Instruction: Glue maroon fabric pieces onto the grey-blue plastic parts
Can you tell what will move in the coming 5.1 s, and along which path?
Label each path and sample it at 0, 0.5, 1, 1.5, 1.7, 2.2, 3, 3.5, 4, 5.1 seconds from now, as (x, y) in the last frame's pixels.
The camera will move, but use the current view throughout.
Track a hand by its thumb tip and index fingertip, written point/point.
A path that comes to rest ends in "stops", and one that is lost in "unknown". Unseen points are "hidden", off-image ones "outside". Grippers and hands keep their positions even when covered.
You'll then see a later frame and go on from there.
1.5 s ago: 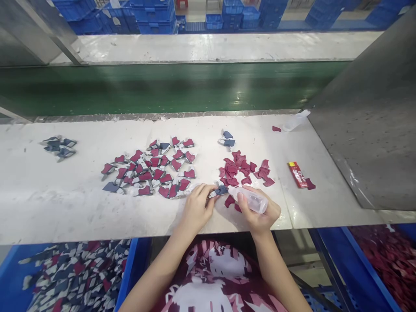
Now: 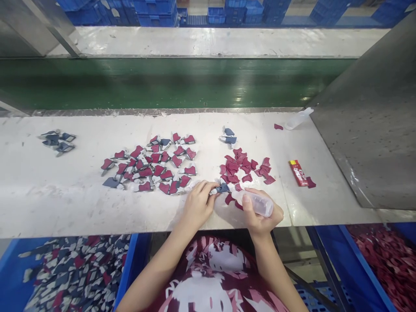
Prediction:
translucent glue bottle: (256, 203) (256, 202) (248, 201) (246, 199) (248, 199) (265, 196) (291, 183) stops
grey-blue plastic part: (222, 188) (222, 188) (221, 189) (220, 188) (220, 188) (220, 188) (213, 180) (218, 183) (221, 187) (229, 193)
maroon fabric piece: hidden hidden hidden hidden hidden hidden hidden (232, 187) (225, 192) (231, 199)
left hand: (214, 192)/(220, 188) (215, 192)/(220, 188) (216, 192)/(219, 189) (215, 193)/(219, 188) (215, 192)/(219, 188) (215, 193)/(219, 188) (214, 184)/(210, 177) (218, 189)/(215, 181) (218, 194)/(218, 186) (232, 199)/(230, 190)
right hand: (244, 195)/(246, 192) (244, 194)/(245, 191) (237, 194)/(238, 190) (234, 193)/(236, 188) (237, 192)/(238, 187) (256, 189)/(261, 184) (244, 189)/(250, 186) (237, 188)/(234, 183) (229, 190)/(230, 189) (239, 198)/(237, 195)

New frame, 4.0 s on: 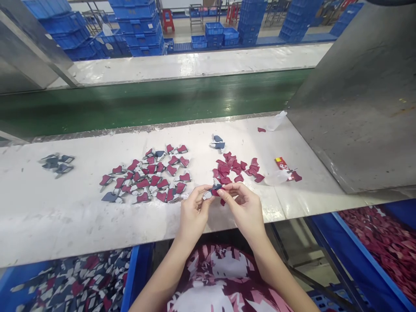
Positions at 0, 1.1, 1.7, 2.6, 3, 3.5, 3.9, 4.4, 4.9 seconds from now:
grey-blue plastic part: (214, 189) (220, 192) (224, 194) (222, 195) (220, 193) (224, 195) (226, 183) (223, 183) (212, 174)
maroon fabric piece: (217, 192) (222, 197) (227, 198) (225, 192) (224, 190) (223, 191) (231, 187) (222, 183) (213, 179)
left hand: (212, 195)/(212, 188) (223, 197)/(221, 189) (226, 200)/(226, 189) (222, 202)/(223, 191) (219, 194)/(220, 187) (224, 193)/(228, 193) (231, 185)/(229, 178) (227, 186)/(228, 178) (213, 171)/(211, 166)
right hand: (220, 189)/(222, 190) (229, 195)/(227, 192) (235, 191)/(226, 184) (229, 192)/(223, 188) (223, 199)/(226, 176) (227, 198)/(222, 193) (232, 193)/(240, 170) (236, 182)/(227, 176) (220, 178)/(218, 166)

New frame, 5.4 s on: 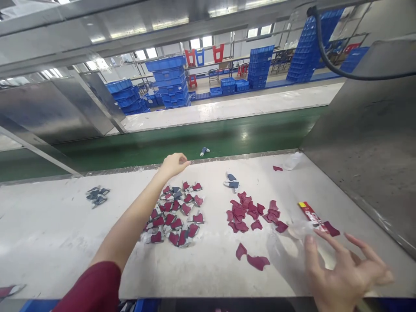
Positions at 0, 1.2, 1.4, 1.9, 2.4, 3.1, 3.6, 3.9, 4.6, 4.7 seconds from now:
translucent glue bottle: (302, 231) (323, 269) (285, 264) (258, 252) (263, 253) (261, 258) (253, 256) (251, 254) (311, 239) (313, 232)
grey-blue plastic part: (204, 151) (228, 235) (229, 237) (230, 237) (230, 236) stops
left hand: (189, 164)/(187, 163) (230, 242)/(230, 233) (227, 241)/(228, 235) (224, 240)/(229, 237) (226, 241)/(229, 237) (228, 242)/(229, 233) (227, 242)/(229, 234) (228, 242)/(229, 235) stops
right hand: (305, 234)/(319, 228) (297, 251)/(314, 246) (269, 253)/(272, 239) (247, 246)/(247, 236) (252, 245)/(252, 236) (250, 249)/(249, 242) (244, 250)/(242, 241) (242, 248)/(241, 238) (299, 232)/(310, 229) (303, 229)/(326, 228)

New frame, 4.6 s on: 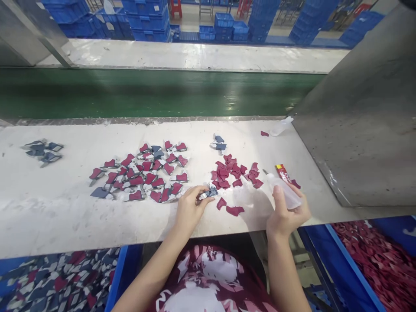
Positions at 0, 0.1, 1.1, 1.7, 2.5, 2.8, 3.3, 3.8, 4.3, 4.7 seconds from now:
translucent glue bottle: (284, 192) (287, 186) (275, 181) stops
grey-blue plastic part: (210, 192) (209, 192) (206, 185) (212, 187) (218, 191) (222, 193) (221, 193) (215, 196) (212, 198) (154, 152)
maroon fabric piece: hidden hidden (219, 184) (213, 191) (219, 196) (224, 199) (223, 198) (218, 193) (214, 195) hidden
left hand: (211, 197)/(209, 191) (211, 197)/(208, 191) (204, 190)/(203, 181) (209, 195)/(210, 185) (213, 197)/(215, 190) (216, 201)/(222, 193) (212, 201)/(217, 194) (207, 199)/(216, 190) (211, 198)/(218, 194) (164, 159)/(167, 155)
right hand: (274, 187)/(282, 185) (278, 184)/(295, 183) (225, 183)/(225, 185) (217, 189)/(219, 189) (222, 193)/(225, 181) (228, 196)/(220, 191) (220, 198)/(218, 192) (217, 197)/(218, 187) (218, 197)/(210, 195) (241, 190)/(244, 181)

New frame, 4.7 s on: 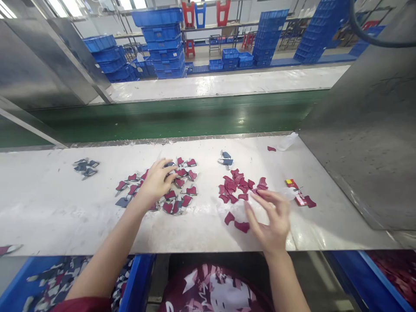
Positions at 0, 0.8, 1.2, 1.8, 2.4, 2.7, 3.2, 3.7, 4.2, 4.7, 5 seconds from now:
translucent glue bottle: (286, 195) (286, 195) (288, 206) (244, 209) (242, 206) (247, 210) (240, 211) (236, 209) (247, 206) (305, 201) (296, 193)
grey-blue plastic part: (227, 161) (229, 167) (226, 204) (214, 200) (215, 199) (215, 199) (214, 199) (214, 199) (215, 199) stops
left hand: (177, 173)/(180, 169) (218, 170)/(229, 167) (221, 198)/(223, 198) (209, 202)/(214, 199) (210, 202)/(214, 199) (211, 203)/(214, 199) (210, 202)/(214, 199) (211, 203)/(213, 198) (211, 203)/(214, 199) (218, 168)/(219, 156) (225, 142)/(224, 137)
right hand: (248, 203)/(249, 194) (266, 205)/(270, 192) (267, 203)/(287, 194) (234, 204)/(238, 199) (234, 202)/(237, 197) (238, 204)/(239, 201) (230, 206)/(232, 203) (227, 205)/(229, 201) (238, 202)/(242, 197) (293, 196)/(323, 202) (288, 194)/(316, 193)

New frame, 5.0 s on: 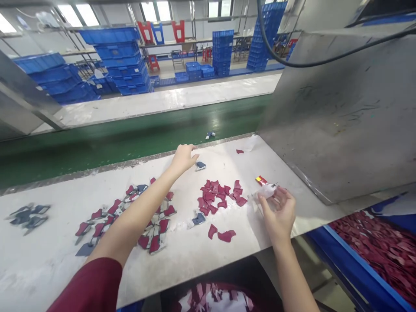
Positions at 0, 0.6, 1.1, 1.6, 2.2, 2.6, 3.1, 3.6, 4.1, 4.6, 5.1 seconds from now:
grey-blue plastic part: (198, 219) (198, 219) (198, 219) (201, 217) (203, 223) (205, 228) (204, 230) (205, 234) (204, 231) (204, 223) (203, 241)
maroon fabric piece: hidden hidden (236, 199) (210, 219) (204, 229) (207, 233) (209, 235) (210, 234) (212, 233) (205, 230) (204, 235)
grey-blue plastic part: (210, 135) (195, 136) (202, 158) stops
left hand: (198, 155)/(196, 150) (196, 139)/(195, 139) (198, 193)/(192, 184) (198, 225)/(198, 218) (205, 234)/(203, 223) (206, 235)/(203, 226) (208, 239)/(203, 226) (209, 241)/(206, 230) (206, 237)/(205, 229) (202, 234)/(206, 222) (200, 239)/(207, 241)
right hand: (260, 195)/(281, 188) (242, 197)/(237, 185) (239, 196)/(235, 196) (214, 218)/(216, 218) (210, 225)/(211, 224) (213, 231)/(211, 233) (212, 230)/(206, 218) (214, 236)/(206, 220) (208, 236)/(203, 218) (207, 221)/(205, 218) (209, 237)/(202, 232)

